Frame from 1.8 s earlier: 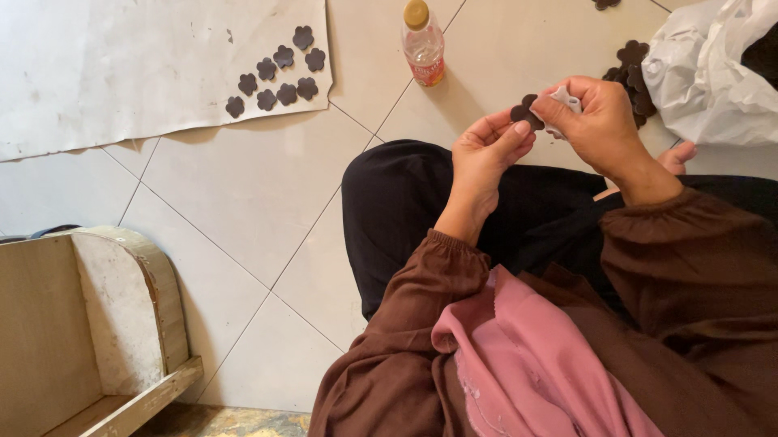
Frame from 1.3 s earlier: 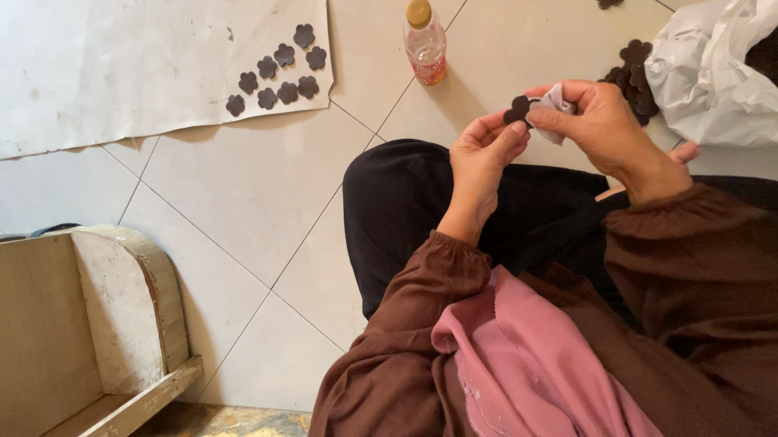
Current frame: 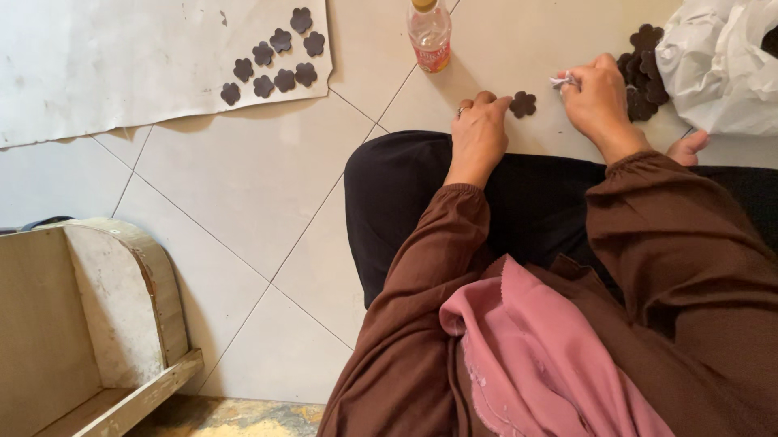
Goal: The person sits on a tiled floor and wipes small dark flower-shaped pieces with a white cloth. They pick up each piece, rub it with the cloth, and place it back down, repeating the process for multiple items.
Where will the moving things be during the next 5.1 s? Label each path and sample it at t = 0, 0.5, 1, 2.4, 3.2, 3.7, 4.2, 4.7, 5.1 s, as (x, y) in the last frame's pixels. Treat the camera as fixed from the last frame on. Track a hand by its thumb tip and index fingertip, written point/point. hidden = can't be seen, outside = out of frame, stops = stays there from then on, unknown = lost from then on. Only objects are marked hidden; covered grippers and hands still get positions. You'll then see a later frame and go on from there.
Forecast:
white wiping cloth: (560, 81) (525, 102) (533, 108) (534, 109) (539, 106) (538, 105) (535, 104) (523, 106) (583, 65)
left hand: (493, 121)/(509, 98) (518, 115)/(513, 117) (516, 122)/(518, 112) (519, 119)/(519, 111) (521, 112)/(513, 105) (522, 125)/(520, 111) (520, 132)/(520, 115) (520, 141)/(521, 113) (518, 121)/(520, 113)
right hand: (559, 82)/(554, 75) (526, 109)/(528, 106) (534, 109)/(540, 109) (531, 108)/(542, 109) (534, 102)/(545, 104) (542, 100)/(546, 99) (538, 102)/(541, 103) (529, 99)/(528, 101) (578, 54)/(580, 52)

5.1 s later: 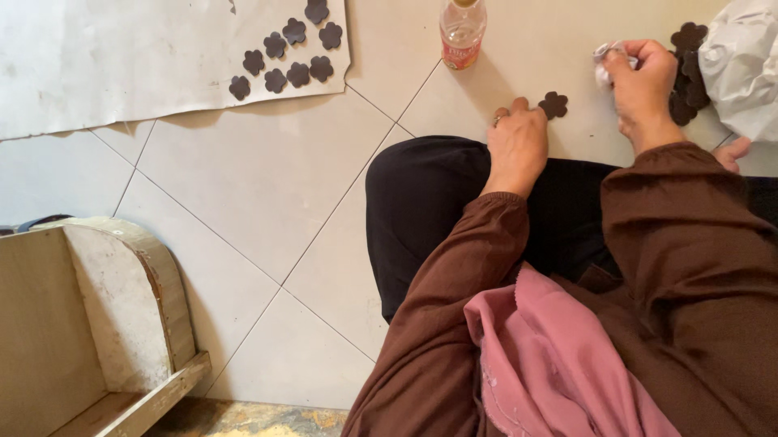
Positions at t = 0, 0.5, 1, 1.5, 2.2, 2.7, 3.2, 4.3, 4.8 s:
white wiping cloth: (607, 62) (618, 79) (629, 97) (688, 97) (677, 104) (707, 81) (575, 115) (571, 101) (596, 42)
plastic bottle with yellow cap: (462, 30) (462, 30) (462, 30) (462, 30) (462, 30) (462, 30) (458, 21) (453, 21) (499, 42)
dark flower-shaped piece: (553, 104) (554, 100) (562, 105) (566, 110) (337, 67) (326, 69) stops
left hand: (536, 120)/(538, 111) (530, 106)/(534, 84) (561, 97)/(564, 86) (560, 99)/(566, 93) (336, 65)/(316, 49) (465, 46)/outside (486, 44)/outside (479, 39)/(431, 1) (499, 69)/(514, 10)
right hand: (601, 51)/(604, 48) (547, 122)/(543, 117) (622, 89)/(631, 82) (680, 79)/(676, 84) (666, 86)/(666, 92) (689, 73)/(688, 65) (581, 111)/(570, 105) (575, 99)/(574, 96) (603, 47)/(606, 38)

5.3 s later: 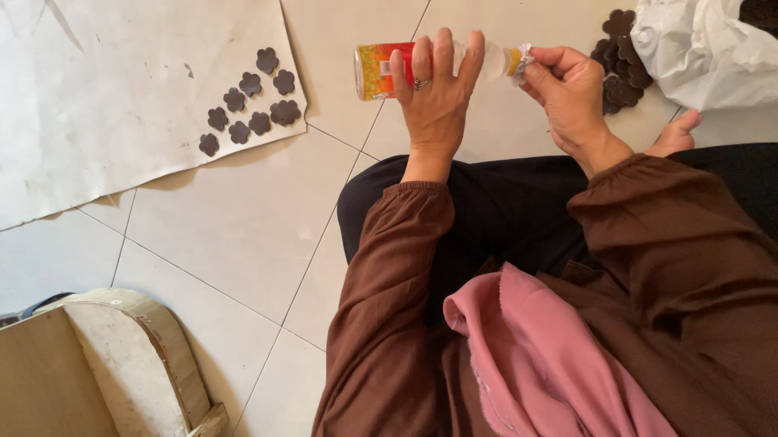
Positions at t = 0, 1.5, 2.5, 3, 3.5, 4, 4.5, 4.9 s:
white wiping cloth: (524, 63) (548, 89) (526, 89) (522, 95) (521, 89) (523, 76) (531, 88) (552, 69)
plastic bottle with yellow cap: (438, 68) (408, 50) stops
dark flower-shaped piece: hidden (538, 85) (520, 96) (522, 97) (523, 98) (524, 97) stops
left hand: (447, 58)/(470, 29) (426, 64)/(352, 36) (509, 128)/(517, 98) (512, 133)/(519, 99) (512, 136)/(522, 100) (512, 139)/(522, 100) (513, 137)/(523, 98) (507, 116)/(517, 99)
right hand: (529, 64)/(526, 54) (544, 86)/(546, 72) (529, 82)/(528, 83) (530, 85)/(527, 84) (520, 79)/(522, 80) (523, 67)/(525, 70) (536, 79)/(536, 80) (551, 68)/(554, 61)

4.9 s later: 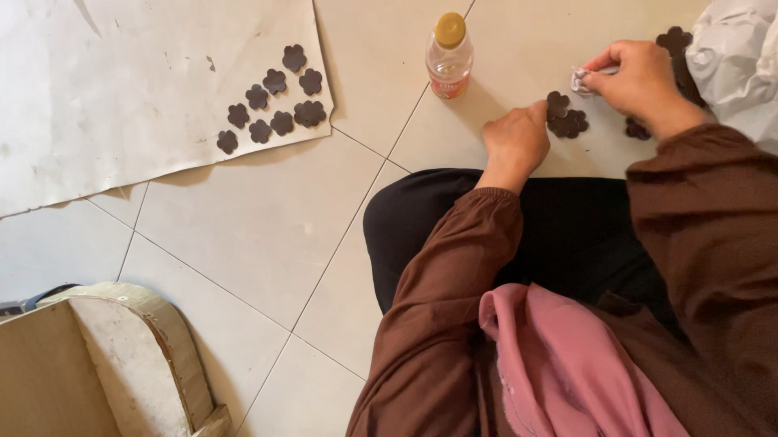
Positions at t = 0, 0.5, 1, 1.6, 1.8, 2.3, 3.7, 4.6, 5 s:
white wiping cloth: (583, 81) (572, 87) (561, 92) (555, 103) (555, 108) (556, 104) (550, 88) (518, 100) (523, 99)
dark flower-shaped piece: (556, 104) (554, 103) (552, 99) (551, 98) (553, 97) (553, 97) (547, 99) (521, 107) (522, 108)
left hand: (532, 126)/(543, 109) (542, 105)/(556, 86) (540, 100)/(541, 91) (537, 95)/(541, 92) (539, 95)/(542, 92) (539, 96)/(542, 92) (543, 104)/(534, 88) (521, 104)/(514, 92) (519, 107)/(513, 92)
right hand: (582, 80)/(586, 73) (611, 145)/(572, 127) (564, 92)/(575, 86) (561, 101)/(565, 100) (561, 100)/(569, 99) (563, 100)/(568, 100) (553, 88)/(553, 81) (540, 101)/(537, 98) (541, 100)/(536, 97)

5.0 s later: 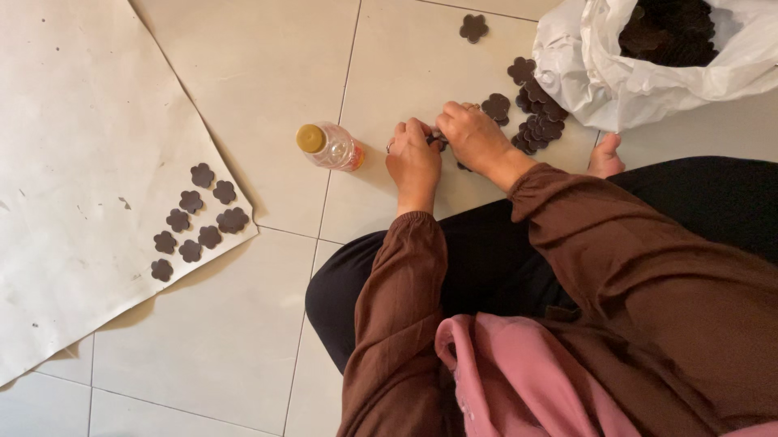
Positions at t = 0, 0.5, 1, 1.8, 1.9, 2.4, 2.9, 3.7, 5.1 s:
white wiping cloth: (435, 135) (435, 133) (430, 134) (455, 140) (457, 127) (470, 112) (459, 137) (480, 77) (456, 126)
dark flower-shaped piece: (438, 142) (437, 143) (436, 144) (454, 148) (456, 143) (458, 140) (458, 145) (452, 129) (453, 120)
left hand: (435, 142)/(424, 132) (435, 144)/(424, 133) (434, 145)/(424, 124) (442, 131)/(431, 131) (444, 132)/(432, 131) (448, 127)/(435, 126) (448, 126)/(436, 124) (456, 136)/(443, 122) (443, 126)/(442, 127)
right hand: (450, 132)/(445, 130) (449, 132)/(444, 131) (450, 132)/(443, 129) (459, 135)/(462, 130) (461, 126)/(465, 123) (470, 112)/(473, 109) (466, 130)/(467, 127) (482, 69)/(487, 63) (460, 126)/(463, 122)

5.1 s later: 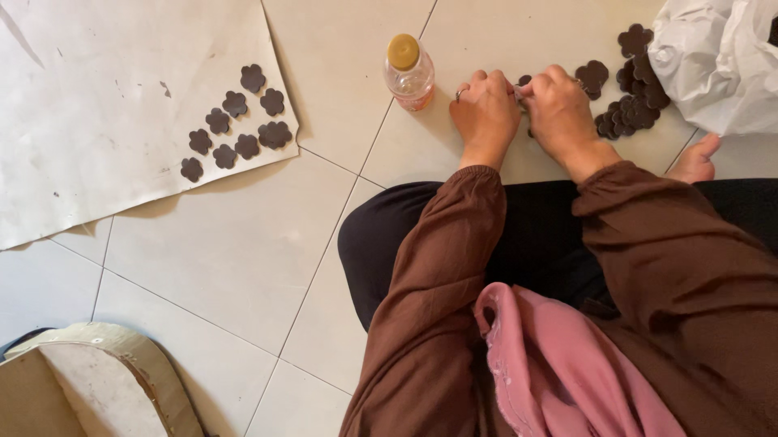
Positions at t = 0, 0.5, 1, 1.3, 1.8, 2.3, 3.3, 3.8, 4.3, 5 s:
white wiping cloth: (520, 93) (528, 92) (519, 97) (518, 94) (578, 43) (524, 93) (521, 89) (573, 39) (553, 57) (529, 84)
left hand: (506, 90)/(505, 91) (510, 94)/(507, 92) (507, 93)/(506, 91) (504, 90)/(503, 90) (505, 88)/(509, 79) (510, 90)/(522, 71) (502, 87)/(494, 52) (514, 90)/(531, 60) (516, 87)/(505, 84) (513, 86)/(504, 88)
right hand: (525, 95)/(529, 90) (531, 90)/(536, 89) (526, 87)/(527, 85) (524, 87)/(527, 88) (571, 39)/(572, 32) (531, 94)/(535, 93) (527, 82)/(529, 84) (571, 36)/(573, 31) (558, 57)/(557, 48) (539, 73)/(541, 75)

